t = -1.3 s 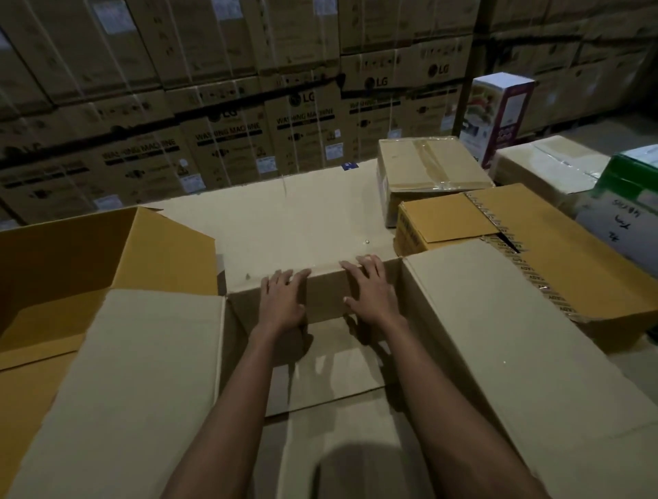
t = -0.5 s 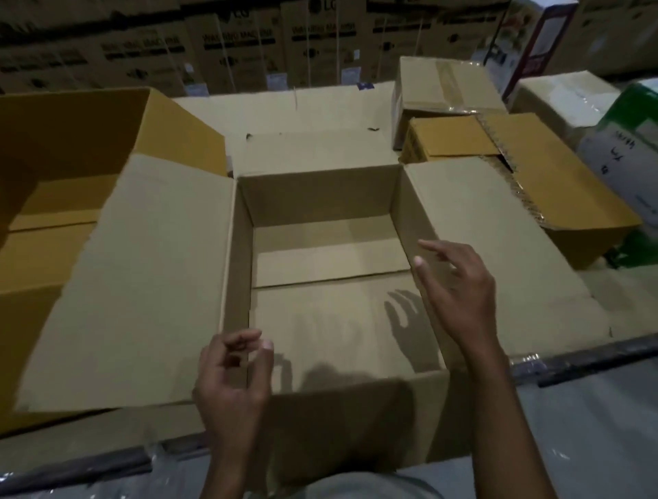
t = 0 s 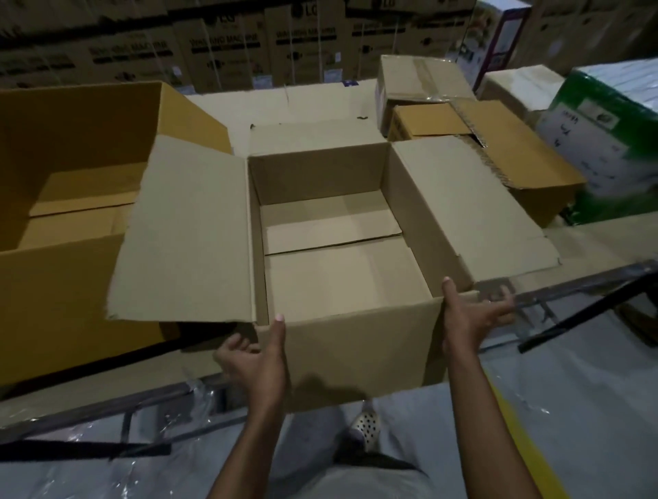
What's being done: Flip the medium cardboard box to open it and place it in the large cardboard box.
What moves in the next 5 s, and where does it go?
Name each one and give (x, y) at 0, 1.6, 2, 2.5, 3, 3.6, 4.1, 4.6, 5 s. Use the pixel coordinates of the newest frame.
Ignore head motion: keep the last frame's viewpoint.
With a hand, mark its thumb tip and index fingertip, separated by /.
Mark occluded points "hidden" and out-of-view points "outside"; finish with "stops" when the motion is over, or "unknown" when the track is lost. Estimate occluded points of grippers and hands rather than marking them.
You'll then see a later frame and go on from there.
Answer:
medium cardboard box with wide flaps: (339, 262) (330, 212) (235, 122) (73, 108) outside (52, 208) (55, 217) (49, 231) (38, 231)
left hand: (275, 317)/(240, 331) (127, 211)/(164, 249) outside/(11, 147) outside outside outside outside outside outside
right hand: (447, 280)/(497, 286) (487, 244)/(524, 234) (379, 120)/(404, 134) (153, 61)/(215, 68) (40, 94)/(84, 100) (109, 191)/(117, 193) (108, 195)/(117, 194) (82, 197)/(127, 169) (57, 211)/(70, 199)

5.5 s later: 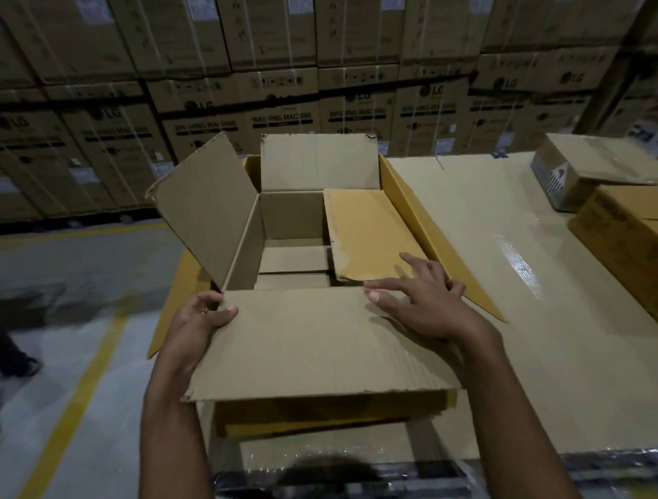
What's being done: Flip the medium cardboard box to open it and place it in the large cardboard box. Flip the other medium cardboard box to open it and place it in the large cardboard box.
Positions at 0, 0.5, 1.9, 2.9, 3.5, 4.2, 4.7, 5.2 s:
medium cardboard box with wide flaps: (327, 268) (327, 245) (311, 249) (327, 247) outside stops
medium yellow-brown cardboard box with printed tape: (622, 239) (622, 239) (622, 239) (622, 239) (622, 239) (622, 239) (622, 239) outside
left hand: (237, 311)/(225, 304) (169, 273)/(204, 268) (284, 283)/(278, 297) (464, 293)/(444, 265) outside outside outside outside
right hand: (370, 294)/(363, 284) (341, 262)/(333, 248) (353, 273)/(361, 257) (489, 249)/(490, 228) outside outside outside outside

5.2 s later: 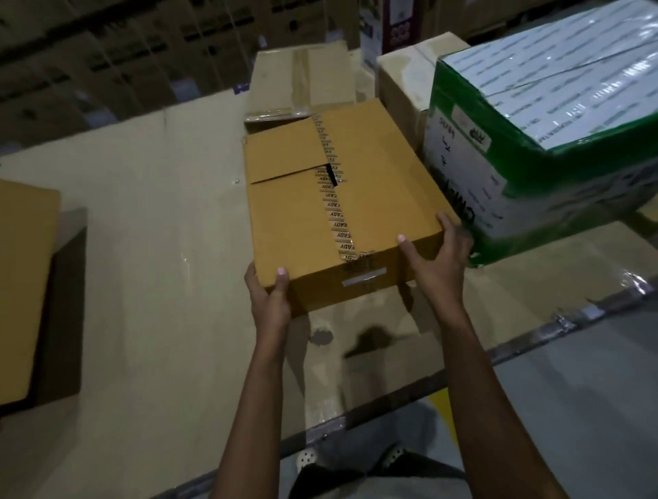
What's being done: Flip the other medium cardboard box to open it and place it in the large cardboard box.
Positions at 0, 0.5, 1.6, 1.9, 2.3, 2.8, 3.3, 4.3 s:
medium yellow-brown cardboard box with printed tape: (339, 201) (291, 227) (250, 231) (252, 229) (243, 237) (205, 196) (241, 189) (250, 187)
left hand: (282, 265)/(257, 259) (215, 303)/(195, 295) (139, 307)/(147, 305) (131, 302)/(142, 302) (104, 312)/(125, 314) (79, 229)/(19, 216) (245, 244)/(186, 202) (151, 332)/(180, 328)
right hand: (402, 236)/(443, 211) (349, 258)/(388, 245) (292, 270)/(337, 254) (302, 269)/(339, 257) (294, 268)/(333, 255) (305, 281)/(282, 272) (293, 295)/(298, 307) (116, 272)/(150, 209)

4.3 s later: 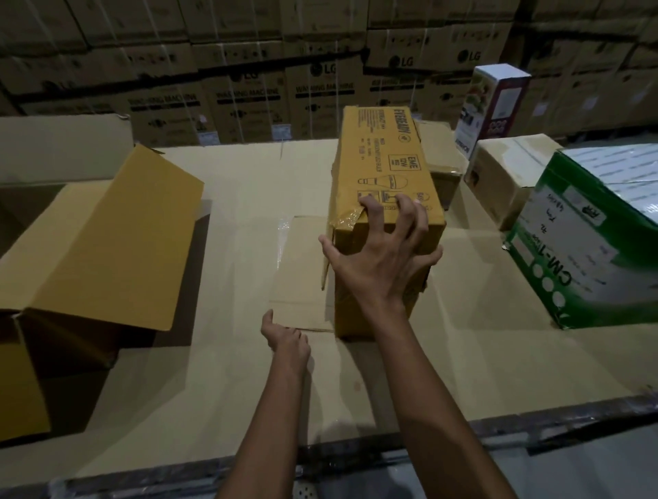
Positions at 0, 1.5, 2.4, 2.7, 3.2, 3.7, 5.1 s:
medium yellow-brown cardboard box with printed tape: (380, 211) (339, 264) (336, 260) (332, 257) (322, 259) (324, 259) (328, 259)
left hand: (279, 306)/(292, 312) (332, 356)/(331, 298) (332, 307)/(321, 300) (296, 268)/(289, 268) (177, 313)/(175, 323) (281, 285)/(275, 295) (303, 250)/(296, 236)
right hand: (325, 239)/(367, 201) (410, 283)/(423, 295) (349, 309)/(357, 298) (350, 306)/(356, 294) (348, 312)/(353, 297) (333, 303)/(349, 288) (390, 255)/(390, 246)

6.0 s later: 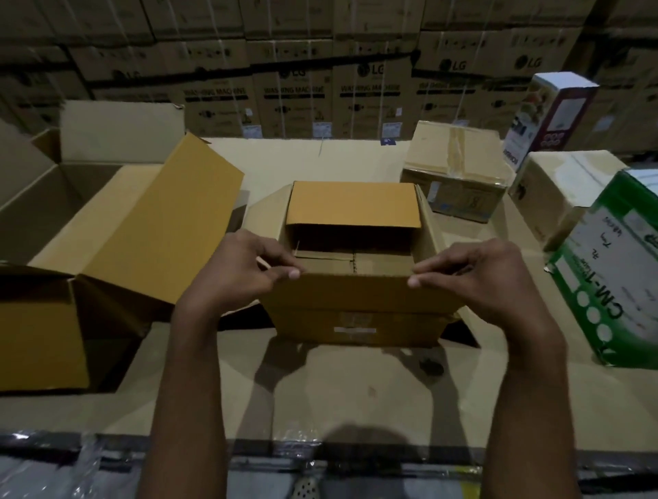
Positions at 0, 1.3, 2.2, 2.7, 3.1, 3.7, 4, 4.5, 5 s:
medium yellow-brown cardboard box with printed tape: (355, 262) (344, 262) (345, 229) (342, 242) (342, 250) (352, 272) (354, 259) (321, 206) (245, 197)
left hand: (298, 273)/(305, 269) (336, 224)/(322, 186) (325, 196)/(323, 159) (327, 205)/(320, 172) (319, 252)/(307, 229) (311, 339)/(301, 308) (301, 316)/(288, 295) (262, 278)/(251, 262) (185, 265)/(164, 240)
right hand: (412, 285)/(415, 269) (360, 219)/(367, 202) (337, 171)/(349, 146) (340, 197)/(349, 177) (388, 257)/(398, 240) (402, 336)/(427, 304) (408, 309)/(441, 306) (394, 284)/(426, 274) (321, 295)/(359, 285)

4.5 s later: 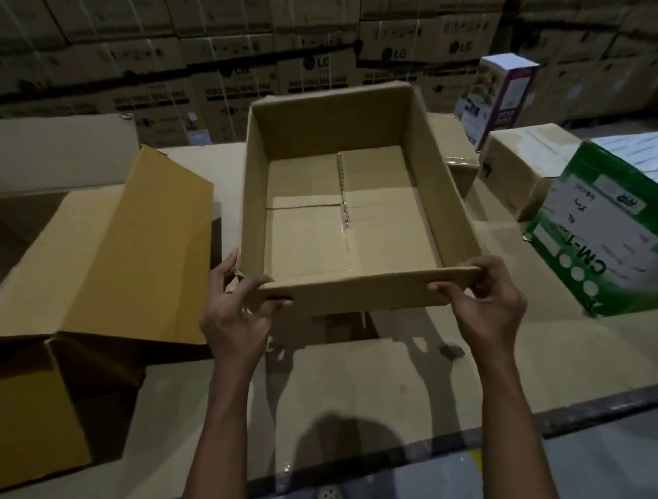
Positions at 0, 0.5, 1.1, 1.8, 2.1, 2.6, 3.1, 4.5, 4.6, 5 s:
medium cardboard box with wide flaps: (41, 242) (41, 242) (41, 242) (41, 242) (41, 242) (41, 242) (41, 242) outside outside outside
medium yellow-brown cardboard box with printed tape: (344, 211) (281, 211) outside (18, 218) (89, 205) (211, 203) (283, 280) (176, 281) stops
left hand: (285, 298)/(271, 282) (202, 300)/(173, 275) outside outside (23, 302)/outside (156, 290)/(121, 264) (234, 330)/(217, 310) outside outside outside
right hand: (430, 280)/(461, 265) (375, 307)/(415, 290) (111, 320)/(163, 283) (200, 306)/(190, 296) (245, 284)/(259, 265) (339, 273)/(365, 255) (330, 323)/(341, 307) outside outside outside

